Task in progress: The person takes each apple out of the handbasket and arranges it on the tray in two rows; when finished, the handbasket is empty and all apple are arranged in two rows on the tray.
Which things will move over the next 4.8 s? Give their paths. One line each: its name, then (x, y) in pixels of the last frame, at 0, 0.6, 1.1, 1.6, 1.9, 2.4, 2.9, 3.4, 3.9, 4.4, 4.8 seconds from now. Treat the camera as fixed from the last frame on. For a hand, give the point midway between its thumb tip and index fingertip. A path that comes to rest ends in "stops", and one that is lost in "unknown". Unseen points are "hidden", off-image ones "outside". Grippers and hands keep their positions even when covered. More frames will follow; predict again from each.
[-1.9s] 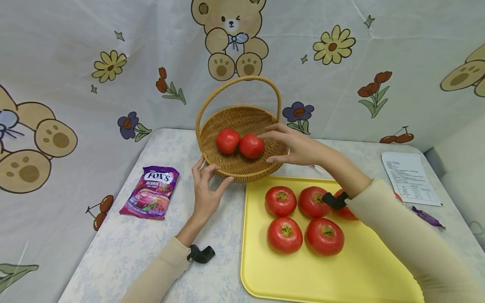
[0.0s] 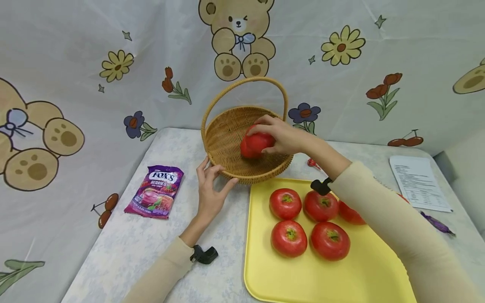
red apple: (261, 143) (289, 150) (326, 184) (359, 214) (371, 227) (375, 238) (373, 243) stops
right hand: (259, 145) (292, 162) (327, 200) (361, 229) (371, 241) (374, 254) (369, 251) (366, 258) (371, 255) (354, 227) (301, 175)

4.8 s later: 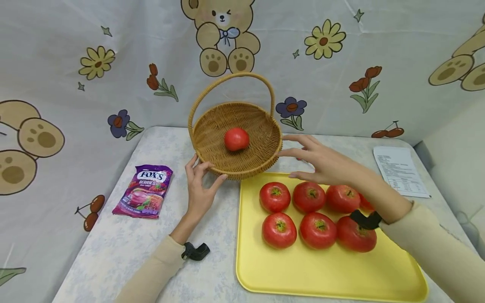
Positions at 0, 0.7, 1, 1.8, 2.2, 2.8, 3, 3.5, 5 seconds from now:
red apple: (236, 140) (236, 140) (236, 137) (237, 135) (237, 135) (241, 132) (249, 129) (309, 143) (393, 232)
right hand: (287, 168) (241, 152) (238, 151) (238, 137) (238, 137) (244, 134) (253, 133) (319, 149) (403, 233)

